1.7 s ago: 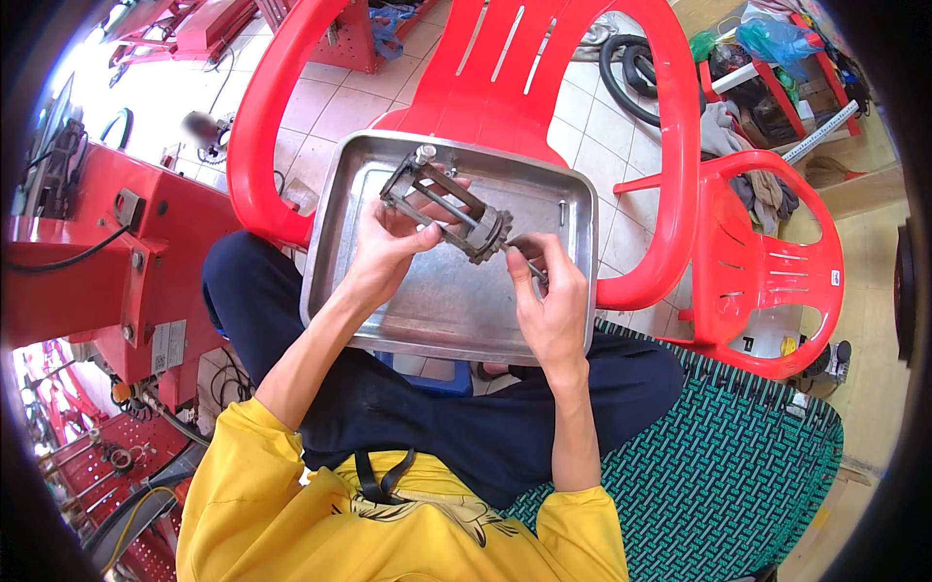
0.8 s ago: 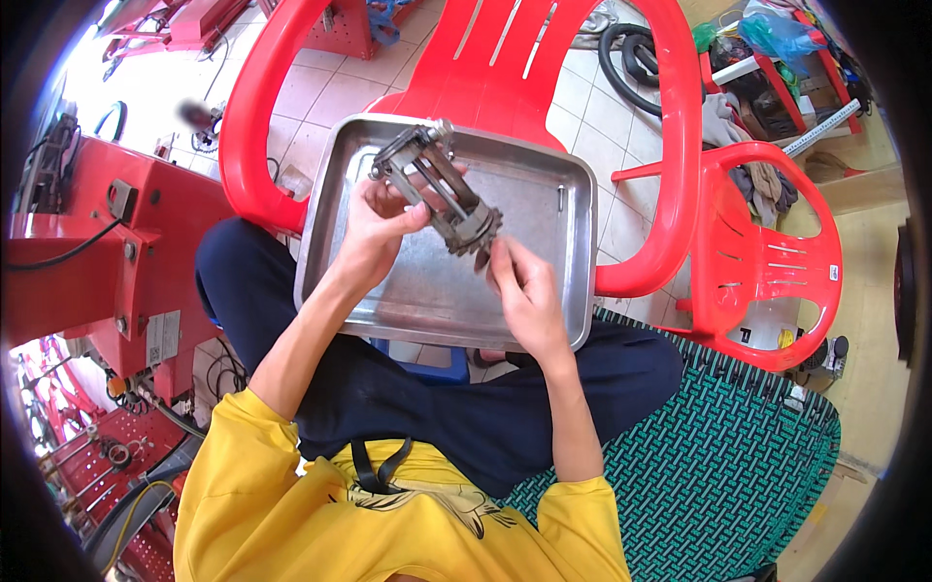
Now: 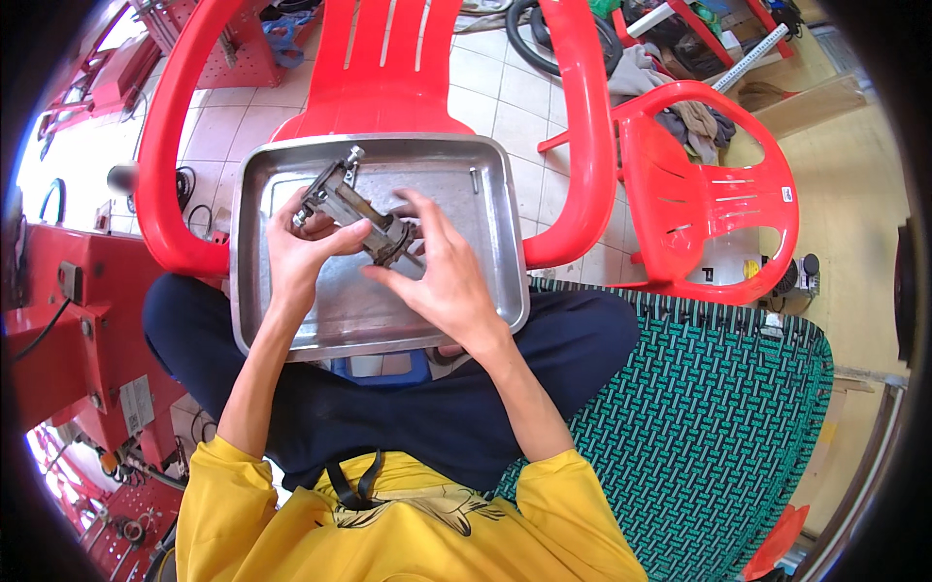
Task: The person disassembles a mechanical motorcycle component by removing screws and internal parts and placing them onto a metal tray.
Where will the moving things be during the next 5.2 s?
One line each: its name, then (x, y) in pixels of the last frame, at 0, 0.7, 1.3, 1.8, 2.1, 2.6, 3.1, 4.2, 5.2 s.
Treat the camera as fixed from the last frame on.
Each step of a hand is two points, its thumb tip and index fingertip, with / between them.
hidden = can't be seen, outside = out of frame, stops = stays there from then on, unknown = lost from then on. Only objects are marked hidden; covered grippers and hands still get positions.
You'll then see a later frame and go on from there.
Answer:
metal motorcycle assembly with shaft: (360, 215) (454, 188) (416, 182) (416, 177) (393, 175) stops
long silver bolt: (475, 180) hidden hidden hidden hidden hidden (420, 173) (397, 219) (396, 217)
small metal nut: hidden (359, 234) (360, 231) hidden hidden hidden hidden (385, 221) (382, 219)
left hand: (363, 227)/(341, 188) (353, 233)/(346, 198) (362, 237)/(355, 224) (350, 213)/(343, 204) (323, 179)/(336, 188) (315, 180)/(320, 182) (366, 201)/(378, 198) (383, 232)/(381, 218) (384, 228)/(382, 223)
right hand: (366, 268)/(398, 196) (424, 227)/(454, 180) (422, 213)/(448, 174) (427, 203)/(452, 172) (500, 157)/(510, 153) (479, 170)/(486, 167) (432, 168)/(442, 164) (401, 218)/(421, 215) (395, 219)/(405, 211)

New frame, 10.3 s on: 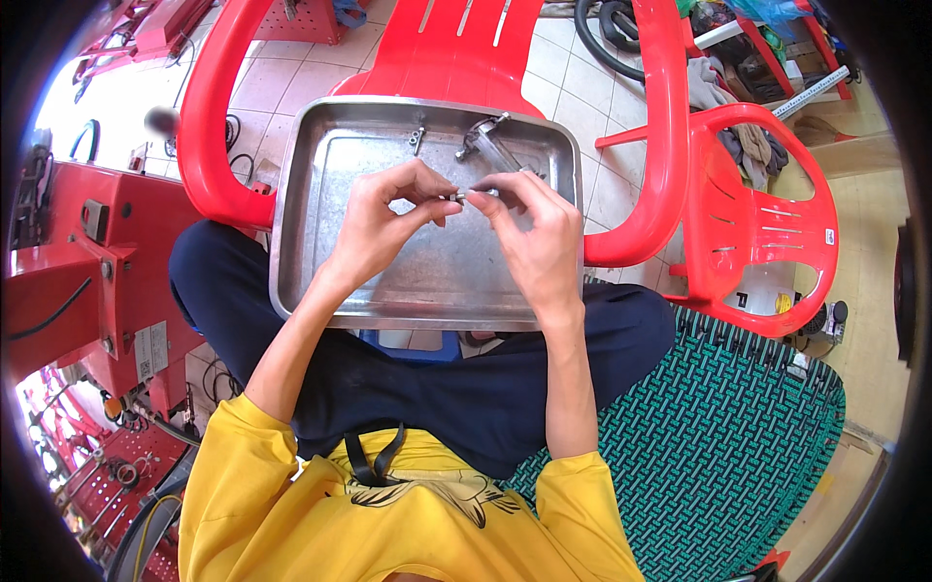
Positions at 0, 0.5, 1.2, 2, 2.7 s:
left hand: (451, 208)/(442, 200) (453, 207)/(440, 200) (449, 203)/(437, 196) (448, 207)/(423, 204) (448, 210)/(424, 204)

